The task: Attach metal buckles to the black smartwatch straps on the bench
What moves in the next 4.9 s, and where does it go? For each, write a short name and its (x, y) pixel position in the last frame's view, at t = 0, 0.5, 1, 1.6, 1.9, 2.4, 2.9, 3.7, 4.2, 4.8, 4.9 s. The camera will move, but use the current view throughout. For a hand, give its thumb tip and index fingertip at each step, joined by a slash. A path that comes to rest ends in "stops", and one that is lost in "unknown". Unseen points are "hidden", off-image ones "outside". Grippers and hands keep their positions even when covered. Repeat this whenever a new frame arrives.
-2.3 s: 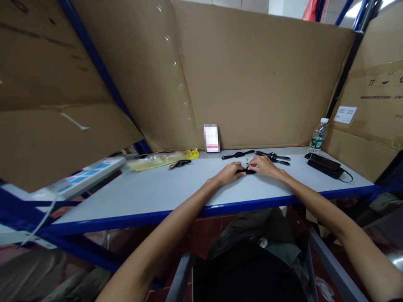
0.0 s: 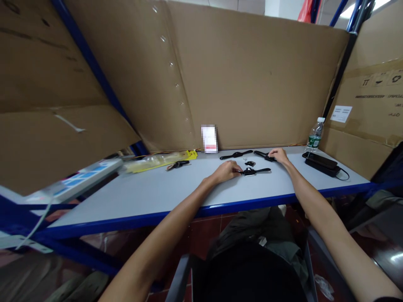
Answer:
black smartwatch with strap: (249, 171) (268, 174) (270, 169) (267, 164) (271, 163) stops
black smartwatch strap: (237, 154) (237, 154) (237, 154) (237, 154) (237, 154) (212, 178) (249, 176) stops
square metal watch piece: (251, 164) (251, 164) (251, 164) (251, 164) (251, 164) (251, 164) (251, 164) (252, 156) (247, 174) stops
left hand: (239, 174)/(243, 173) (258, 173)/(262, 172) (262, 167)/(266, 167) (260, 161)/(263, 159) (235, 156)/(239, 152) (200, 186)/(208, 184) (234, 179)/(247, 179) (235, 177)/(238, 176) (236, 175)/(239, 177) (240, 170)/(239, 168) (240, 170)/(240, 168)
right hand: (270, 155)/(269, 155) (274, 153)/(273, 154) (276, 154)/(274, 155) (284, 152)/(282, 150) (272, 145)/(269, 146) (249, 164)/(248, 163) (253, 161)/(249, 160) (252, 158)/(250, 155) (243, 174)/(241, 174) (248, 155)/(246, 154) (245, 155)/(246, 155)

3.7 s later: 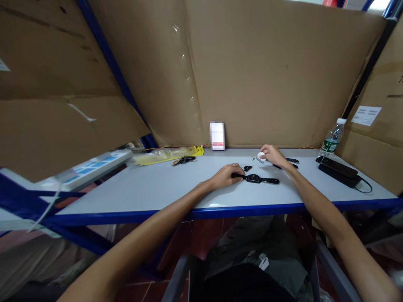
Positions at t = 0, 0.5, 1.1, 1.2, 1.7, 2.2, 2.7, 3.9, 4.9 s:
black smartwatch strap: (253, 178) (253, 178) (253, 178) (253, 178) (253, 178) (253, 178) (253, 178) (254, 176) (250, 169)
square metal watch piece: (261, 157) (254, 176) (254, 177) (254, 177) (254, 177) hidden hidden hidden hidden
small black buckle piece: (247, 168) (247, 168) (247, 168) (247, 168) (253, 168) (256, 173) (254, 174) hidden hidden
left hand: (242, 178)/(245, 177) (243, 177)/(246, 178) (247, 170)/(246, 169) (247, 171)/(248, 168) (253, 168)/(253, 168) (251, 173)/(251, 175) (251, 171)/(250, 172) (243, 177)/(244, 177) (244, 171)/(243, 171)
right hand: (261, 159)/(259, 156) (250, 176)/(248, 176) (256, 156)/(255, 155) (253, 156)/(254, 155) (261, 159)/(261, 161) (263, 156)/(262, 158) (259, 158)/(260, 159) (251, 173)/(254, 172) (253, 162)/(254, 163)

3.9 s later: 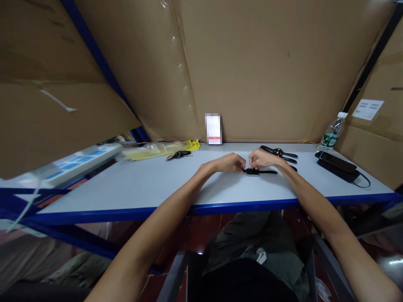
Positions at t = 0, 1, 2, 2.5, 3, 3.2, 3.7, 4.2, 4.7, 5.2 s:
black smartwatch strap: (252, 171) (248, 164) stops
left hand: (241, 172)/(242, 172) (242, 166)/(240, 166) (242, 166)/(240, 166) (241, 166)/(244, 163) stops
right hand: (249, 168)/(252, 167) (251, 157)/(252, 158) (248, 158)/(249, 162) (251, 153)/(252, 158) (252, 156)/(254, 162) (253, 156)/(255, 162) stops

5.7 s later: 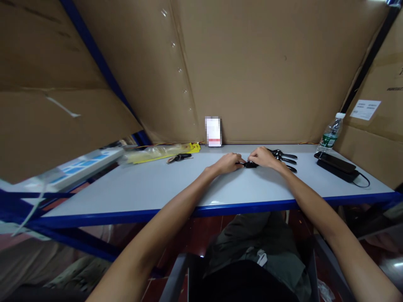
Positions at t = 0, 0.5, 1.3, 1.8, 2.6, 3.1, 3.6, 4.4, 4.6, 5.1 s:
black smartwatch strap: (251, 164) (250, 165) (250, 164) (250, 164) (251, 165) (250, 165) (251, 166) (262, 167) (268, 165) hidden
black smartwatch with strap: (279, 153) (279, 153) (279, 153) (279, 153) (279, 153) (279, 153) (278, 153) (277, 146) (277, 144) (255, 159)
left hand: (241, 166)/(246, 164) (241, 165)/(246, 164) (241, 165)/(246, 164) (241, 165)/(246, 164) (241, 165)/(247, 165) (240, 165)/(247, 165) (239, 164)/(245, 163) (252, 165)/(257, 164) (259, 162)/(264, 161) (244, 161)/(246, 155)

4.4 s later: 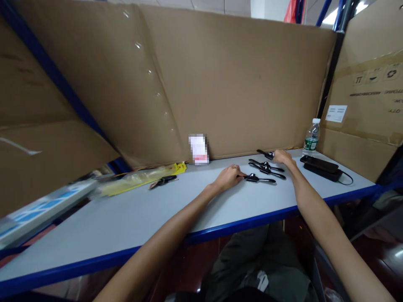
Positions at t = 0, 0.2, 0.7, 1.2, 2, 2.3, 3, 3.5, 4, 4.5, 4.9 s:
black smartwatch with strap: (264, 155) (263, 153) (242, 171) (239, 180) stops
left hand: (241, 177)/(247, 176) (248, 173)/(253, 172) (232, 175)/(234, 169) (228, 181)/(235, 178) stops

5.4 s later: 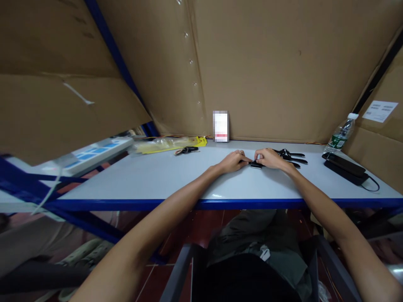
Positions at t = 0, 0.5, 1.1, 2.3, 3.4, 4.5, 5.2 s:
black smartwatch with strap: (256, 164) (256, 165) (256, 164) (257, 164) (248, 159) (245, 147) (239, 150)
black smartwatch with strap: (286, 157) (286, 157) (286, 157) (286, 157) (285, 153) (264, 151) (253, 167)
left hand: (247, 163)/(253, 164) (247, 163)/(253, 163) (248, 163)/(254, 163) (248, 163)/(254, 163) (238, 158)/(245, 157) (234, 146)/(238, 140) (250, 164)/(252, 164)
right hand: (257, 161)/(255, 162) (258, 161)/(255, 160) (257, 161)/(255, 159) (256, 163)/(258, 162) (292, 154)/(292, 155) (271, 158)/(272, 157) (262, 169)/(260, 166)

